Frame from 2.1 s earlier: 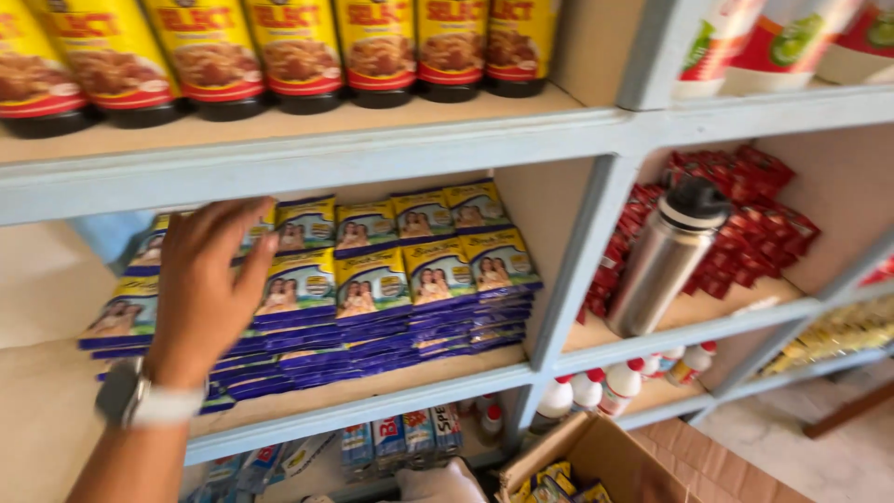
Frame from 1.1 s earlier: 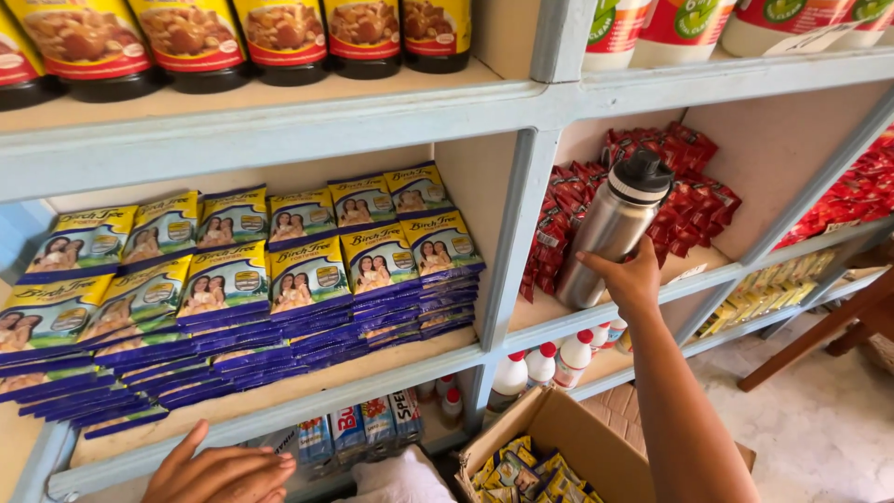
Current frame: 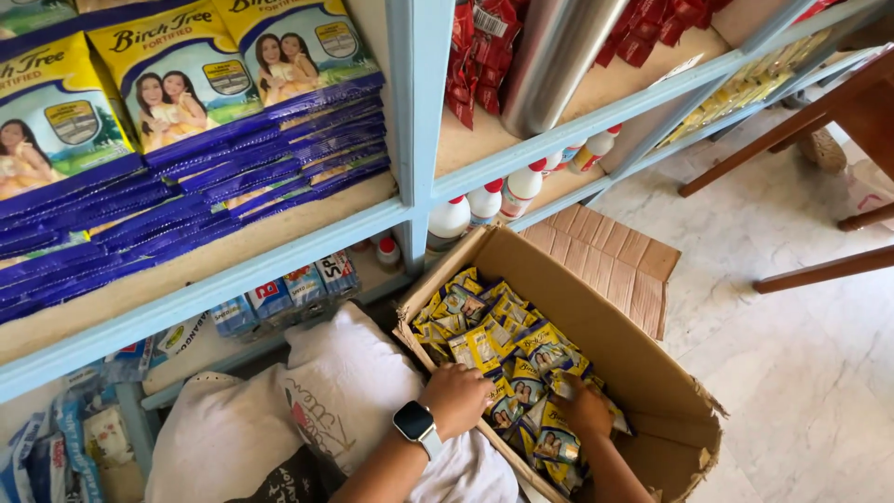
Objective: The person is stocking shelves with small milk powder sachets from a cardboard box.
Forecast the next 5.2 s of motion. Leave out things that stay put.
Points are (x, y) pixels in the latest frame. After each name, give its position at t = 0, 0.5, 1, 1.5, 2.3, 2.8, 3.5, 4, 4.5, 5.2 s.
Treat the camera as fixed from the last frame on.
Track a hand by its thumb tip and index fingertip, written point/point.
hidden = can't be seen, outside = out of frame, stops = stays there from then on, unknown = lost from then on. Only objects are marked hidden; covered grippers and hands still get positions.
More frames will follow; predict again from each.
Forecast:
yellow Birch Tree twin sachet strip: hidden (478, 374) (416, 389) (400, 382) (368, 381) (374, 412) (164, 41) outside outside outside
left hand: (488, 401)/(482, 396) (465, 368)/(463, 351) (340, 389)/(357, 384) (317, 420)/(321, 420) (335, 430)/(315, 430) (322, 457)/(311, 445) (138, 16)/outside outside outside (402, 167)/(404, 160)
right hand: (550, 401)/(566, 372) (480, 388)/(483, 374) (471, 397)/(470, 348) (486, 335)/(475, 340) (370, 397)/(386, 391) (437, 404)/(436, 372) (323, 323)/(300, 214) (319, 145)/(308, 57) (324, 202)/(306, 107) (471, 285)/(467, 240)

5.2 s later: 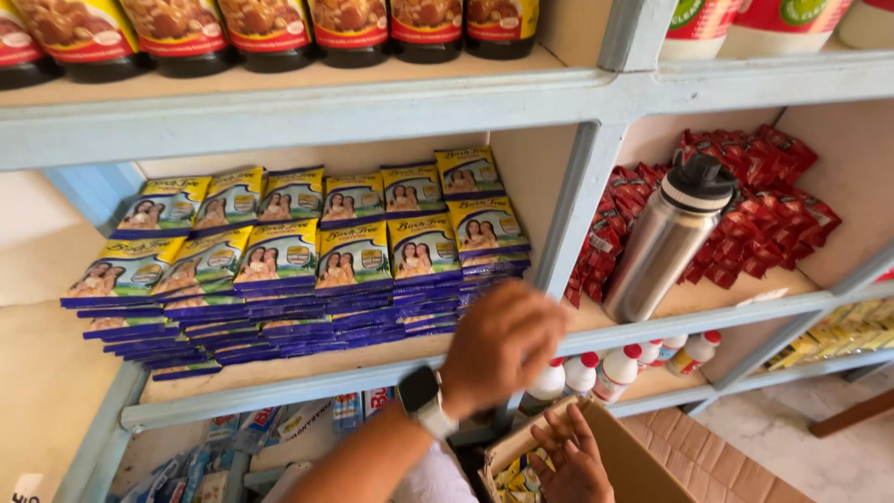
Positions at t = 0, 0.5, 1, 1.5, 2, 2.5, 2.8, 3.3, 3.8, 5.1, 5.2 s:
yellow Birch Tree twin sachet strip: hidden hidden hidden hidden outside outside outside outside (521, 461) (417, 295) (412, 267)
left hand: (559, 330)/(559, 327) outside outside outside outside outside outside outside (434, 466)/(432, 452) (386, 336)/(399, 311) (384, 293)/(394, 267)
right hand: (569, 452)/(569, 409) outside outside outside outside outside (669, 495)/(660, 500) (679, 466)/(657, 460) (616, 483)/(606, 481) (439, 482)/(430, 430) (432, 455)/(421, 388)

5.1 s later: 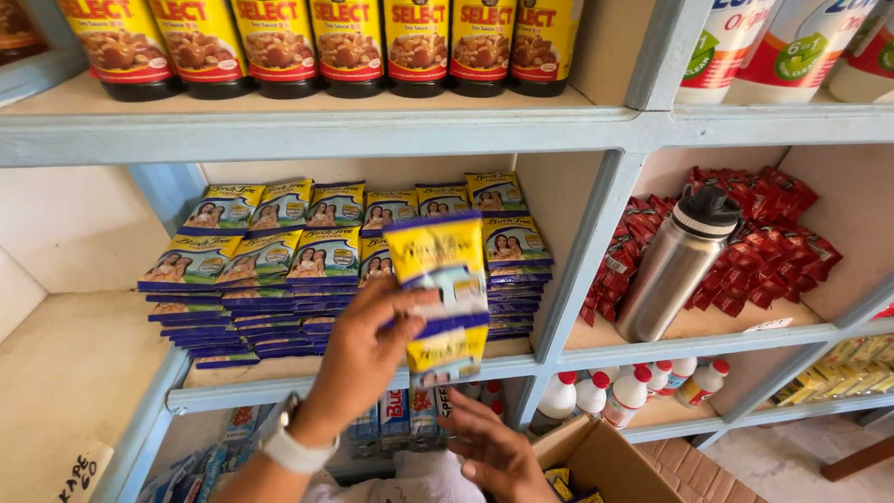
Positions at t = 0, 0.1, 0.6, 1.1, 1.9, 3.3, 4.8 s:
yellow Birch Tree twin sachet strip: (441, 300) (438, 274) (444, 229) stops
left hand: (425, 325)/(438, 303) (423, 288)/(433, 265) (425, 210)/(432, 187) (457, 196)/(450, 182) (476, 199)/(458, 176) outside outside
right hand: (463, 467)/(455, 420) (459, 438)/(448, 379) (470, 333)/(458, 298) (442, 302)/(443, 268) (454, 303)/(446, 267) outside outside

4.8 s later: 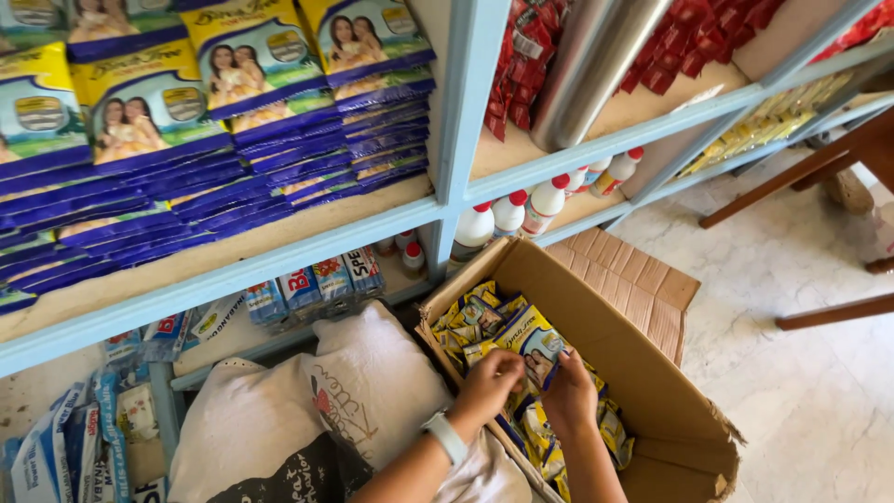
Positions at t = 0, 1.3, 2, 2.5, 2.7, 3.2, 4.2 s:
yellow Birch Tree twin sachet strip: (528, 345) (338, 373) (367, 369) (343, 378) (347, 382) (363, 419) (74, 80)
left hand: (522, 368)/(521, 367) (308, 414)/(316, 375) (339, 439)/(347, 402) (322, 415)/(330, 381) (322, 397)/(330, 369) (351, 477)/(368, 438) outside
right hand: (564, 355)/(556, 348) (428, 416)/(415, 410) (432, 413)/(424, 399) (437, 405)/(440, 406) (442, 417)/(450, 420) (425, 436)/(407, 420) (195, 266)/(182, 227)

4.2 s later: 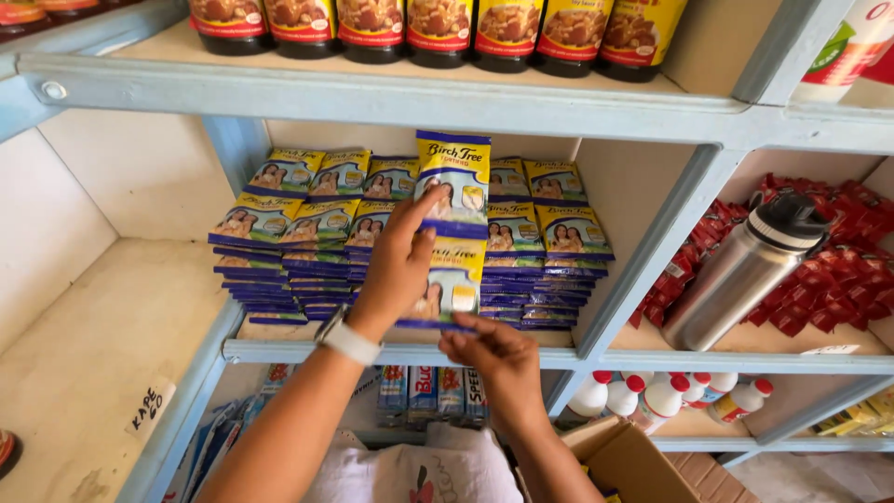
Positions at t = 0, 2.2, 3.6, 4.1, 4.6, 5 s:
yellow Birch Tree twin sachet strip: (447, 232) (443, 205) stops
yellow Birch Tree twin sachet strip: hidden hidden hidden hidden outside (571, 482)
left hand: (433, 233)/(442, 192) (561, 465)/(571, 460) outside outside outside (566, 475)/(564, 431)
right hand: (459, 342)/(457, 318) outside outside outside outside outside

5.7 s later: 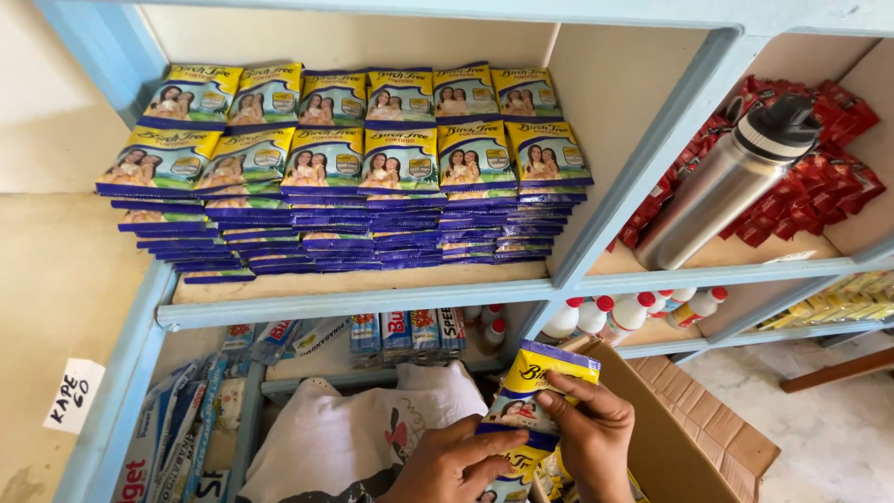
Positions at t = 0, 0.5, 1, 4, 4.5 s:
yellow Birch Tree twin sachet strip: (528, 423) (483, 412) (411, 368) (336, 134) (336, 134)
left hand: (508, 467)/(521, 432) (465, 441)/(479, 409) (399, 391)/(402, 356) unknown
right hand: (550, 398)/(560, 375) (507, 406)/(510, 396) (429, 430)/(424, 410) outside/(411, 471) (449, 490)/(440, 457)

